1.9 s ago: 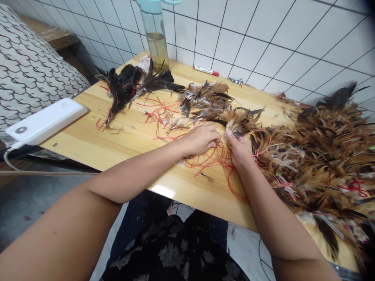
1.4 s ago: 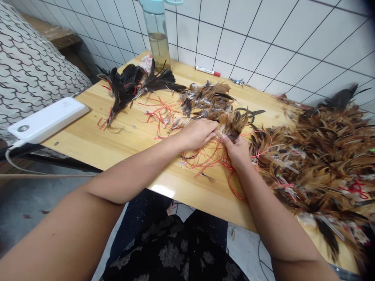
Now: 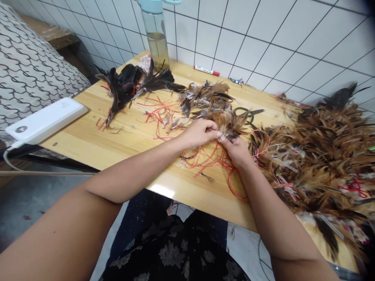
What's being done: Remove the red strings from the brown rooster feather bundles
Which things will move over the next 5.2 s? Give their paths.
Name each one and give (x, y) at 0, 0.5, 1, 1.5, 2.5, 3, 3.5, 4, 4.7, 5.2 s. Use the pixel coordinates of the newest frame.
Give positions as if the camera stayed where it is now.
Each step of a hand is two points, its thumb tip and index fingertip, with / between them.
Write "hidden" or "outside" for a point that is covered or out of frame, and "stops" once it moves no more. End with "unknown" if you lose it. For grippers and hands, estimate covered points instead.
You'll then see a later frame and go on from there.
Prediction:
brown feather bundle: (232, 125) (226, 128) (223, 127) (218, 120) (219, 123) (215, 118) (218, 124) (224, 121) (226, 121) (240, 119)
red string: hidden hidden hidden hidden hidden hidden hidden hidden (181, 132) (210, 127)
left hand: (219, 134)/(216, 136) (216, 139)/(214, 139) (220, 138)/(221, 134) (219, 131)/(219, 126) (228, 140)/(222, 135) (221, 135)/(215, 130) (225, 142)/(218, 141) (181, 106)/(183, 104) (178, 132)/(177, 133) (200, 121)/(200, 121)
right hand: (216, 137)/(215, 137) (213, 142)/(212, 139) (213, 141)/(214, 144) (211, 140)/(213, 142) (220, 137)/(220, 145) (218, 136)/(214, 138) (215, 141)/(216, 148) (221, 135)/(223, 145) (223, 133)/(224, 143) (232, 130)/(234, 140)

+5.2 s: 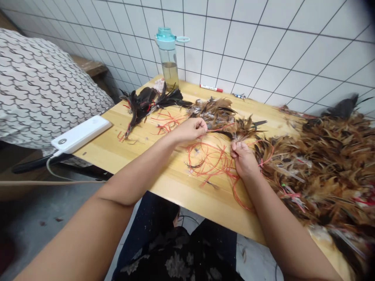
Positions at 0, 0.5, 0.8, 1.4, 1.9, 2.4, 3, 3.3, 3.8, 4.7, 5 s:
brown feather bundle: (242, 130) (230, 136) (234, 133) (243, 130) (242, 130) (232, 131) (231, 131) (224, 153) (207, 162) (229, 132) (227, 133)
red string: (214, 138) (223, 147) (224, 149) (231, 134) (228, 136) (223, 142) (227, 146) (226, 149) (217, 151) (229, 146) (223, 145)
left hand: (206, 133)/(205, 132) (214, 144)/(213, 145) (213, 145)/(212, 145) (197, 129)/(200, 131) (211, 134)/(217, 132) (219, 139)/(216, 141) (221, 144)/(217, 147) (224, 149)/(219, 153) (220, 144)/(216, 148) (219, 146)/(217, 153) (214, 142)/(213, 146)
right hand: (234, 141)/(238, 150) (229, 144)/(228, 153) (234, 140)/(235, 150) (241, 138)/(240, 147) (234, 140)/(236, 149) (229, 141)/(231, 151) (231, 141)/(231, 151) (227, 152)/(224, 154) (218, 160)/(217, 166) (229, 141)/(231, 152) (222, 148)/(229, 155)

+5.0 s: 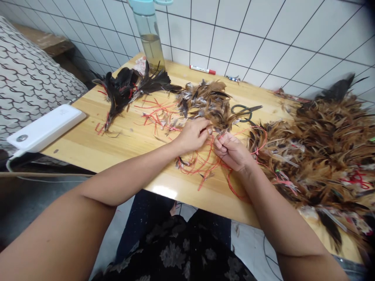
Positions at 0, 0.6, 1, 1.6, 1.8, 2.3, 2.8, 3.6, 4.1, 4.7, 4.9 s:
left hand: (207, 130)/(207, 135) (217, 138)/(215, 142) (219, 141)/(216, 145) (209, 131)/(208, 136) (216, 134)/(213, 141) (215, 135)/(210, 142) (214, 134)/(211, 137) (220, 135)/(213, 137) (221, 134)/(215, 134) (217, 141)/(220, 136) (217, 140)/(219, 137)
right hand: (217, 137)/(224, 144) (223, 129)/(225, 138) (220, 139)/(218, 144) (214, 136)/(221, 144) (214, 136)/(222, 142) (212, 139)/(217, 143) (211, 136)/(211, 146) (217, 131)/(222, 145) (216, 133)/(221, 146) (213, 135)/(219, 147) (212, 135)/(220, 148)

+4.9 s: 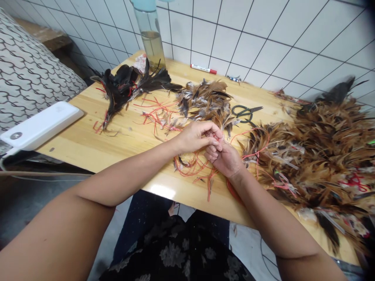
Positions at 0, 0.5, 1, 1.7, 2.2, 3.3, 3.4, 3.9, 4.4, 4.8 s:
brown feather bundle: (221, 122) (221, 120) (220, 118) (219, 118) (218, 118) (218, 122) (219, 123) (209, 130) (209, 139) (210, 140)
left hand: (217, 141)/(220, 137) (217, 136)/(216, 135) (216, 136)/(217, 133) (216, 141)/(215, 138) (218, 139)/(216, 137) (218, 133)/(222, 133) (220, 134)/(222, 135) (211, 131)/(214, 130) (211, 133)/(216, 133) (212, 135)/(218, 135)
right hand: (213, 136)/(220, 149) (216, 132)/(220, 150) (216, 132)/(219, 149) (215, 132)/(219, 149) (217, 132)/(218, 148) (215, 132)/(217, 150) (215, 131)/(217, 150) (214, 135)/(215, 143) (212, 138)/(211, 136) (214, 138)/(213, 139)

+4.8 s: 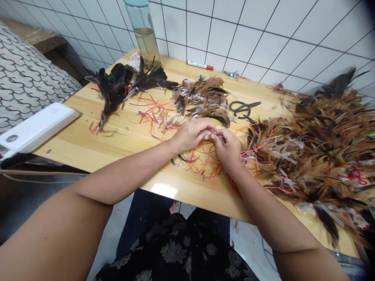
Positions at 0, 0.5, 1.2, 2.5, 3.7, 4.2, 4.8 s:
brown feather bundle: (207, 137) (210, 137) (218, 140) (213, 139) (212, 144) (212, 146) (209, 147)
left hand: (209, 132)/(215, 131) (209, 130)/(213, 127) (204, 135)/(210, 134) (208, 135)/(207, 138) (209, 138)/(203, 140) (206, 142)/(205, 146) (201, 143)/(201, 149)
right hand: (211, 135)/(210, 136) (214, 135)/(210, 137) (222, 132)/(219, 136) (215, 133)/(214, 133) (216, 138)/(215, 140) (213, 141)/(212, 144) (213, 144)/(211, 145)

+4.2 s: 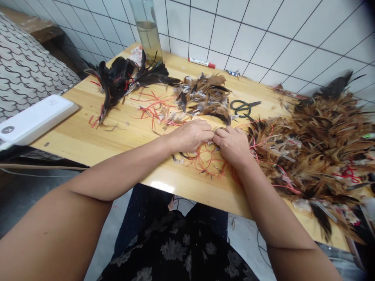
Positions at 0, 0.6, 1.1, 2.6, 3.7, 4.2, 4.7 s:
brown feather bundle: (213, 143) (211, 144) (211, 138) (212, 122) (265, 107) outside hidden
red string: hidden hidden hidden (217, 136) (249, 128) hidden hidden
left hand: (208, 139)/(206, 143) (202, 140)/(202, 145) (204, 139)/(201, 142) (216, 137)/(213, 130) (206, 124)/(206, 121) (205, 124)/(205, 122) (202, 124)/(204, 122)
right hand: (215, 139)/(213, 141) (214, 141)/(212, 143) (214, 141)/(213, 141) (216, 138)/(216, 139) (249, 125)/(248, 132) (354, 188)/(350, 194) unknown

